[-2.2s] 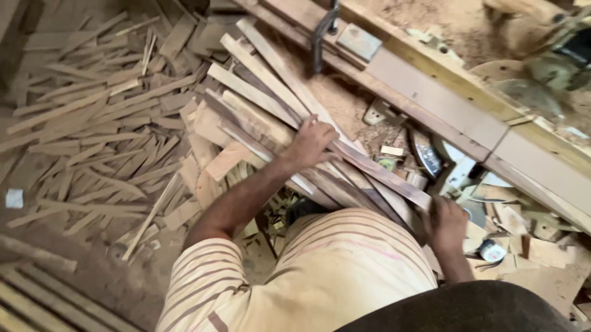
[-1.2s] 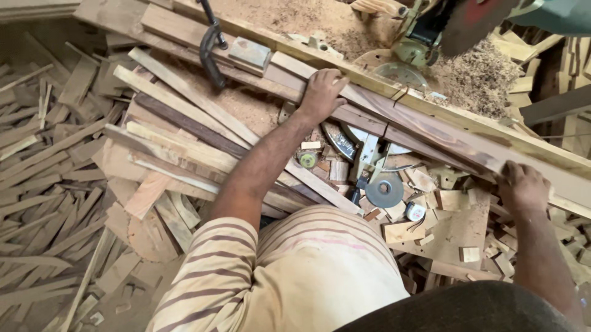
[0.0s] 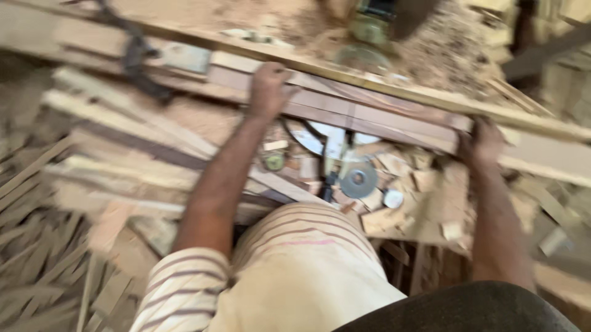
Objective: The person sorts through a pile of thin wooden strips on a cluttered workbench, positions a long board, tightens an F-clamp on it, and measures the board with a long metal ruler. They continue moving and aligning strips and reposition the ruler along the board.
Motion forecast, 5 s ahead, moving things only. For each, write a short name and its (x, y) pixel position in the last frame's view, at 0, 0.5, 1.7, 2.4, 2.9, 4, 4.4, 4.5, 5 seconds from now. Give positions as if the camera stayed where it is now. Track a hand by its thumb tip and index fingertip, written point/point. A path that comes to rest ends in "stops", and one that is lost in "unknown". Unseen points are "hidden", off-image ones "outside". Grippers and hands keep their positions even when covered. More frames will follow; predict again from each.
two-tone wooden strip with dark grain: (360, 95) (356, 97) (426, 115) (435, 130) (474, 134) (482, 126) (488, 128) stops
left hand: (301, 91)/(292, 76) (302, 92)/(293, 75) (305, 94)/(293, 69) (304, 107)/(304, 93) (348, 118)/(347, 97) (359, 108)/(358, 89) (354, 106)/(357, 91) (351, 105)/(358, 88) (362, 109)/(359, 89)
right hand: (454, 128)/(470, 112) (459, 130)/(479, 111) (470, 133)/(482, 119) (485, 148)/(506, 144) (438, 132)/(446, 124) (452, 125)/(458, 112) (442, 121)/(446, 116) (441, 122)/(446, 112) (437, 124)/(446, 110)

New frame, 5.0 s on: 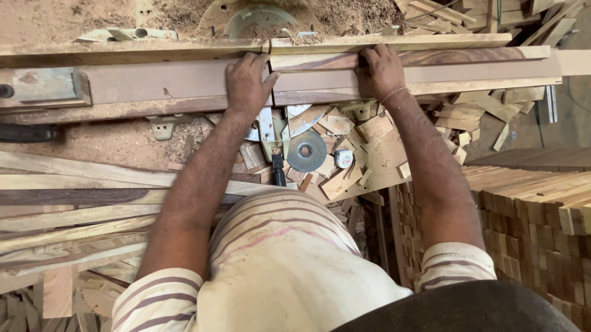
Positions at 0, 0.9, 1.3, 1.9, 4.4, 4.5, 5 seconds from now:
two-tone wooden strip with dark grain: (406, 58) (390, 60) (396, 59) (387, 57) (428, 59) (428, 61) (419, 65)
teal miter saw head: hidden hidden outside hidden hidden outside (296, 36)
right hand: (359, 68)/(363, 51) (354, 69)/(360, 62) (465, 49)/(487, 43) (474, 60)/(491, 43) (328, 71)/(330, 64) (329, 69)/(332, 62) (337, 58)/(339, 49)

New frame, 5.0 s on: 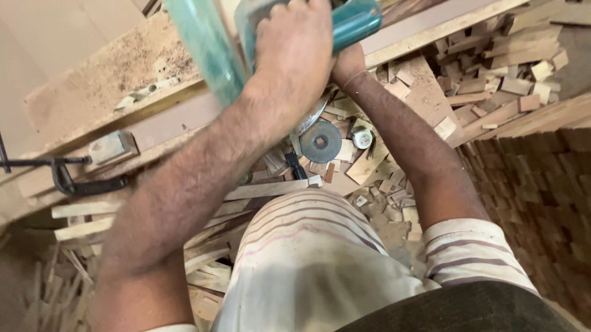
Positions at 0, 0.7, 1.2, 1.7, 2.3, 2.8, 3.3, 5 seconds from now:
two-tone wooden strip with dark grain: (404, 9) (407, 9) (409, 9) (405, 5) (402, 16) (392, 5) (348, 50) (247, 75)
teal miter saw head: (254, 37) (268, 67) (228, 57) hidden hidden hidden outside outside
left hand: (319, 51)/(310, 19) (317, 93)/(317, 73) (232, 82)/(230, 46) (242, 70)/(247, 27) (261, 197)/(256, 194) (286, 93)/(277, 74) (261, 105)/(245, 93) (212, 104)/(203, 99)
right hand: (314, 39)/(315, 30) (307, 57)/(307, 48) (316, 50)/(320, 45) (324, 55)/(325, 51) outside outside (431, 25)/(447, 1) outside

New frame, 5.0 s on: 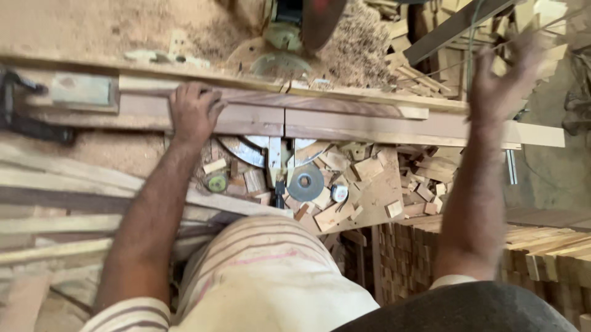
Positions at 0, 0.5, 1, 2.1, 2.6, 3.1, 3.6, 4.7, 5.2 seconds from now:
two-tone wooden strip with dark grain: (272, 100) (275, 99) (259, 98) (223, 96) (200, 107) (208, 198) (107, 232) outside (49, 194)
teal miter saw head: (325, 18) (341, 29) (353, 37) hidden hidden hidden hidden (286, 7) (286, 7)
white and blue tape measure: (340, 193) (340, 193) (340, 193) (340, 193) (340, 193) (340, 193) (341, 187) (240, 201) (191, 200)
left hand: (225, 107)/(218, 98) (225, 107)/(220, 96) (230, 105)/(223, 96) (230, 109)/(213, 91) (221, 128)/(205, 103) (186, 225)/(181, 200) (170, 231)/(159, 226) outside/(29, 183) (19, 201)/(92, 168)

